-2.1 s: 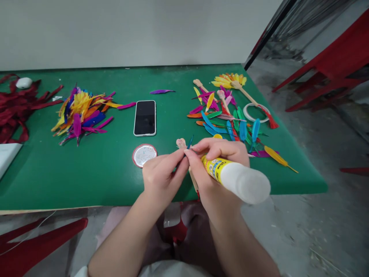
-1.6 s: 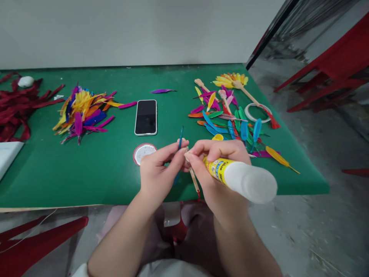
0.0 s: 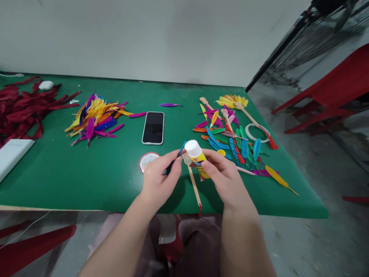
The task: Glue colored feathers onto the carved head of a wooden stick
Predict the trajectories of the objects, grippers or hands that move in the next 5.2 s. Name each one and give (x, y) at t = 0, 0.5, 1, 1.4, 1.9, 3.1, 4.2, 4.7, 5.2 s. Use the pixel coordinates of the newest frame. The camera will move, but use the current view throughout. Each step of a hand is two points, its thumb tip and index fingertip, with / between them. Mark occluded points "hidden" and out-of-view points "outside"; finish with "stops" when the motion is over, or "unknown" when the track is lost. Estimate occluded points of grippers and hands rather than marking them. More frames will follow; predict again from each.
yellow glue stick: (199, 161) (232, 160) (227, 159) (225, 149) (209, 151) (213, 148) (224, 167) (226, 165) (228, 163)
blue feather: (179, 155) (183, 157) (194, 164) (184, 155) (168, 147) (180, 160) (185, 161) (187, 161) (188, 162)
left hand: (179, 159)/(186, 151) (187, 160)/(192, 153) (196, 169)/(202, 161) (186, 161)/(190, 153) (171, 152)/(175, 145) (182, 165)/(186, 165) (187, 166)/(192, 159) (188, 167)/(193, 162) (190, 168)/(199, 163)
right hand: (199, 161)/(192, 152) (230, 154)/(241, 151) (242, 143)/(225, 155) (227, 145)/(222, 136) (189, 163)/(203, 143) (209, 151)/(212, 141) (224, 164)/(215, 153) (230, 160)/(220, 152) (236, 158)/(222, 150)

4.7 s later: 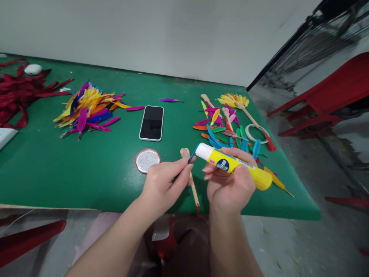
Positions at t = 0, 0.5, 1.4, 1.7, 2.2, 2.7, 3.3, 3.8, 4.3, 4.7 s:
yellow glue stick: (234, 166) (236, 164) (234, 159) (232, 151) (227, 150) (220, 154) (220, 156) (221, 157) (222, 153) (219, 153)
blue feather: (189, 160) (191, 161) (189, 161) (186, 156) (183, 154) (190, 161) (188, 162) (187, 161) hidden hidden
left hand: (190, 167)/(195, 161) (192, 168)/(202, 162) (190, 166)/(198, 166) (186, 162)/(194, 156) (184, 160)/(192, 153) (191, 167)/(199, 164) (189, 168)/(196, 161) (188, 168)/(195, 160) unknown
right hand: (238, 161)/(227, 152) (244, 159)/(229, 150) (251, 157)/(230, 148) (263, 149)/(229, 143) (249, 149)/(227, 147) (236, 151)/(220, 149) (231, 151)/(218, 149) (232, 150)/(218, 148) (235, 149)/(221, 145) (235, 147)/(218, 145)

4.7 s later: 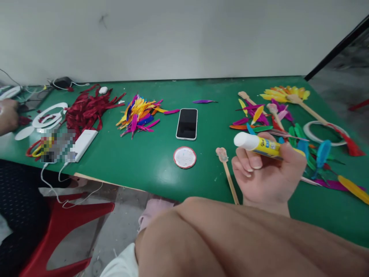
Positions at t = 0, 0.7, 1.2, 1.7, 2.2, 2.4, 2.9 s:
yellow glue stick: (268, 148) (300, 154) (325, 167) (285, 157) (277, 156) (279, 155) (233, 151)
blue feather: hidden (207, 155) (222, 149) (221, 154) (225, 160) (221, 156) (195, 136)
left hand: (160, 258)/(182, 218) (210, 150)/(221, 145) (224, 154)/(231, 143) (225, 157)/(232, 147) (229, 164)/(234, 149) (223, 160)/(228, 146) (196, 142)/(200, 136)
right hand: (287, 141)/(266, 140) (344, 145)/(296, 142) (353, 160)/(310, 148) (307, 145)/(277, 148) (296, 146)/(270, 147) (296, 145)/(273, 145) (220, 171)/(222, 145)

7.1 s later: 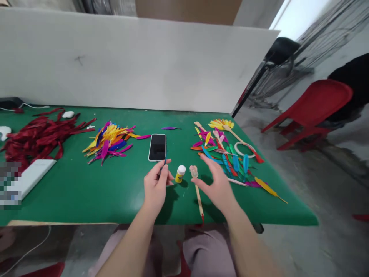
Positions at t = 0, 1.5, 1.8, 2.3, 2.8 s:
yellow glue stick: (180, 174) (215, 170) (210, 172) (213, 172) (213, 172)
blue feather: (163, 166) (180, 173) (182, 177) (188, 171) (189, 172)
left hand: (168, 164)/(169, 159) (183, 174)/(185, 167) (185, 177)/(188, 165) (188, 180)/(191, 167) (189, 180)/(193, 168)
right hand: (187, 177)/(194, 157) (224, 163)/(203, 160) (212, 165)/(202, 163) (214, 166)/(205, 165) (217, 166)/(207, 165)

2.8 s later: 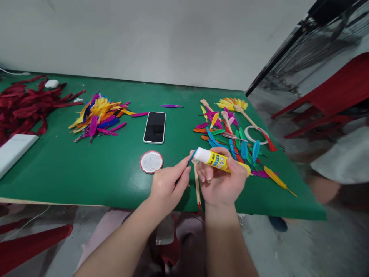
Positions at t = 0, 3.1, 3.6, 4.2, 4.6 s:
yellow glue stick: (222, 162) hidden (225, 166) (223, 169) (223, 170)
blue feather: (190, 159) (185, 161) (185, 165) stops
left hand: (189, 170)/(195, 155) (185, 168)/(190, 156) (186, 171)/(191, 159) (185, 171)/(189, 161) (184, 171)/(189, 161)

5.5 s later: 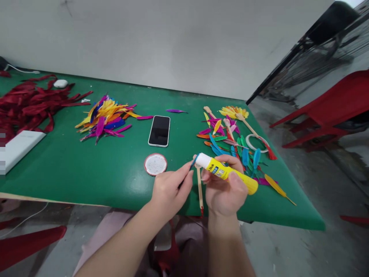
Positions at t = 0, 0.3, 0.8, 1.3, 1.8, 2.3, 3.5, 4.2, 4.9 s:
yellow glue stick: (227, 173) (228, 173) (234, 172) (233, 172) (232, 170) (231, 163) (212, 162) stops
right hand: (230, 170)/(220, 162) (230, 169)/(220, 161) (238, 167)/(223, 159) (237, 167)/(222, 160) (240, 166)/(222, 159) (243, 166)/(226, 158) (232, 155)/(221, 155) (228, 155)/(220, 156) (232, 156)/(221, 157)

